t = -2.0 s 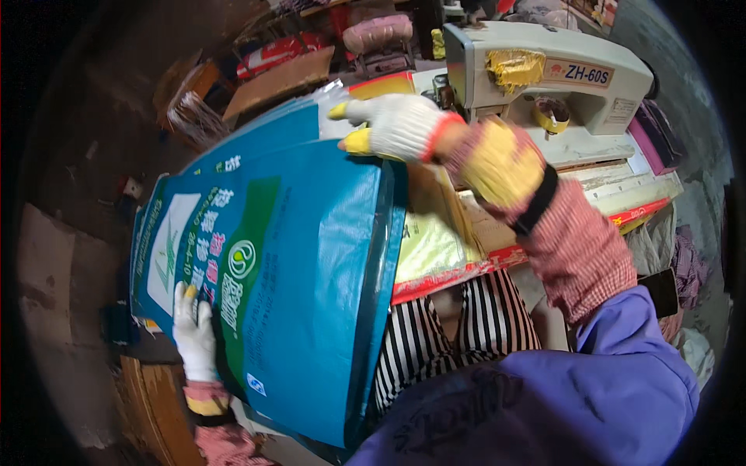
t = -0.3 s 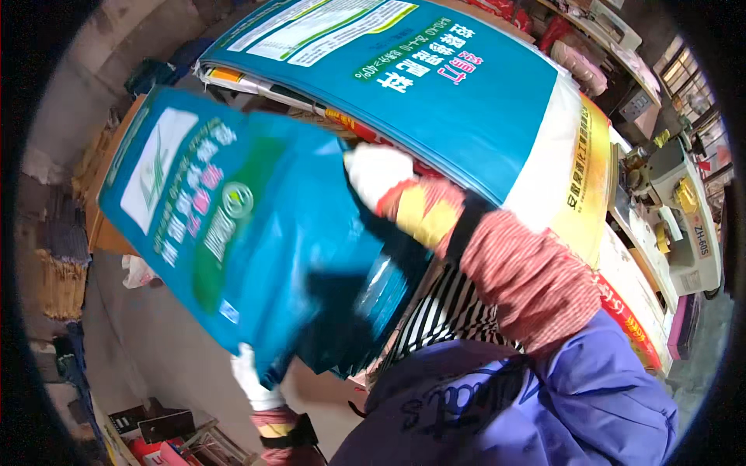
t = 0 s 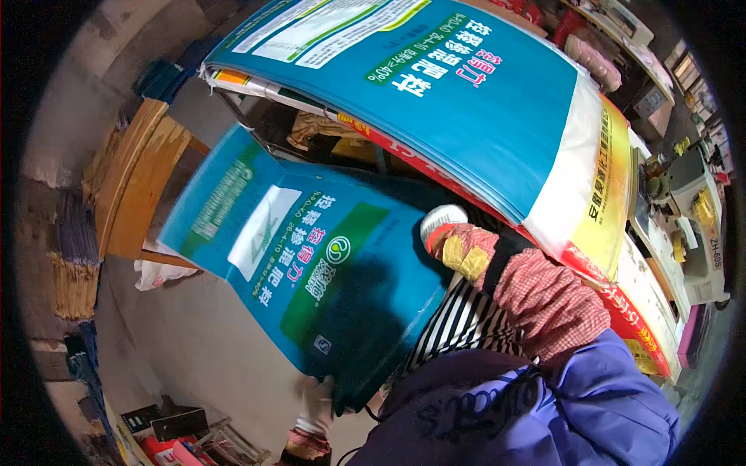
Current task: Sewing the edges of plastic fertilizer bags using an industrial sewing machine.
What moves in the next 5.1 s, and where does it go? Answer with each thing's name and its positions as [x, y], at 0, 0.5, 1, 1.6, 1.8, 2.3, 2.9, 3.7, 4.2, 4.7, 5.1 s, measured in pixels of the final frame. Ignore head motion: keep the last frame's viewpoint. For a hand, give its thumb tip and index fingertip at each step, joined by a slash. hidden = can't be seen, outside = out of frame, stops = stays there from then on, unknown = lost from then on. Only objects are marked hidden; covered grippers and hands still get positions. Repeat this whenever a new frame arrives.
teal plastic fertilizer bag: [312, 274] [341, 248] [338, 254] [369, 274] stops
teal plastic fertilizer bag: [422, 79] [422, 79] [422, 79] [439, 74] [448, 66] [434, 63] [434, 55] [418, 99] [388, 100] [493, 126] [501, 135]
left hand: [332, 377]/[334, 375] [336, 367]/[343, 365] [324, 365]/[309, 381] [559, 185]/[554, 174] [552, 189]/[553, 182] [572, 158]/[557, 146] [545, 57]/[534, 51] [623, 106]/[639, 104] [597, 32]/[592, 31] [678, 74]/[673, 69] [675, 90]/[672, 87]
right hand: [414, 215]/[418, 214] [443, 199]/[451, 193] [457, 219]/[459, 206] [518, 303]/[503, 291] [595, 196]/[581, 197] [569, 122]/[554, 144] [551, 92]/[545, 81] [535, 91]/[538, 81] [528, 113]/[515, 113] [597, 283]/[588, 280] [644, 255]/[649, 252]

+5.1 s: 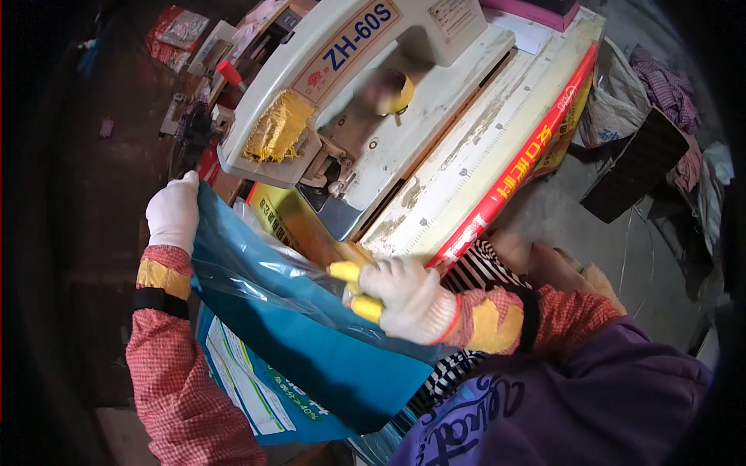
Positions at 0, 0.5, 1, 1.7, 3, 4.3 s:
teal plastic fertilizer bag: [294, 347] [291, 343] [356, 333] [357, 336] [278, 279] [273, 275]
left hand: [186, 190]/[189, 186] [190, 175]/[189, 181] [295, 201]/[296, 187] [311, 219]/[315, 215] [317, 369]/[290, 358] [386, 391]/[376, 389]
right hand: [353, 300]/[355, 276] [325, 327]/[326, 308] [453, 303]/[440, 296] [469, 317]/[495, 306] [353, 235]/[350, 228] [345, 222]/[345, 227]

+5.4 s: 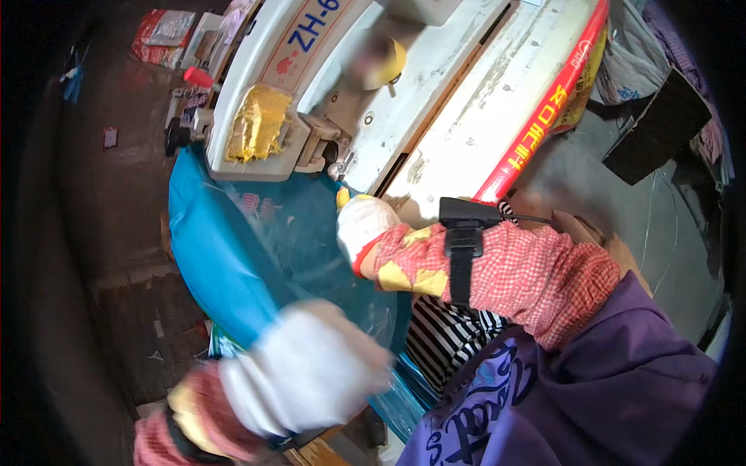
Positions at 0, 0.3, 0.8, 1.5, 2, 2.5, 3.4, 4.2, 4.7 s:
teal plastic fertilizer bag: [268, 256] [250, 245] [228, 275] [217, 282] [258, 331] [301, 374] [314, 399] [319, 416] [358, 455]
left hand: [368, 370]/[359, 364] [373, 270]/[371, 270] [281, 336]/[278, 335] [202, 328]/[199, 328] [297, 400]/[301, 389] [370, 455]/[377, 435] [388, 452]/[398, 433] outside outside/[419, 459]
right hand: [339, 247]/[344, 242] [345, 210]/[350, 201] [317, 217]/[310, 207] [287, 212]/[270, 186] [365, 338]/[363, 341] [341, 333]/[329, 330] [284, 339]/[266, 320] [364, 314]/[346, 304] [338, 384]/[345, 374]

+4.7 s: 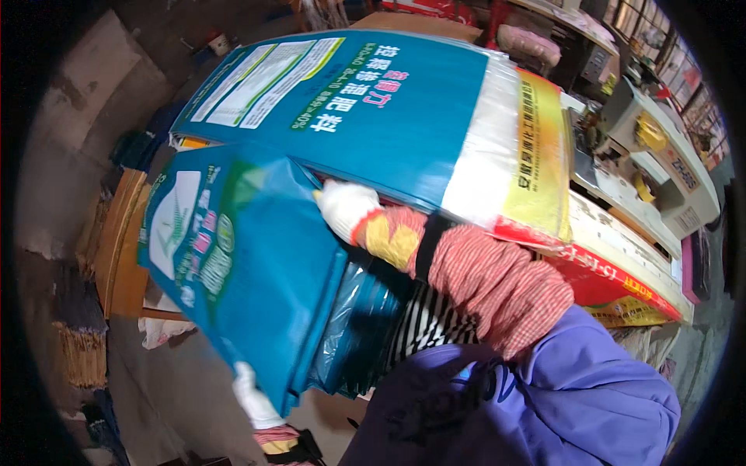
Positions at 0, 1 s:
teal plastic fertilizer bag: [239, 256] [303, 257]
left hand: [260, 346]/[273, 341] [293, 310]/[282, 313]
right hand: [352, 183]/[362, 187] [418, 235]/[416, 220]

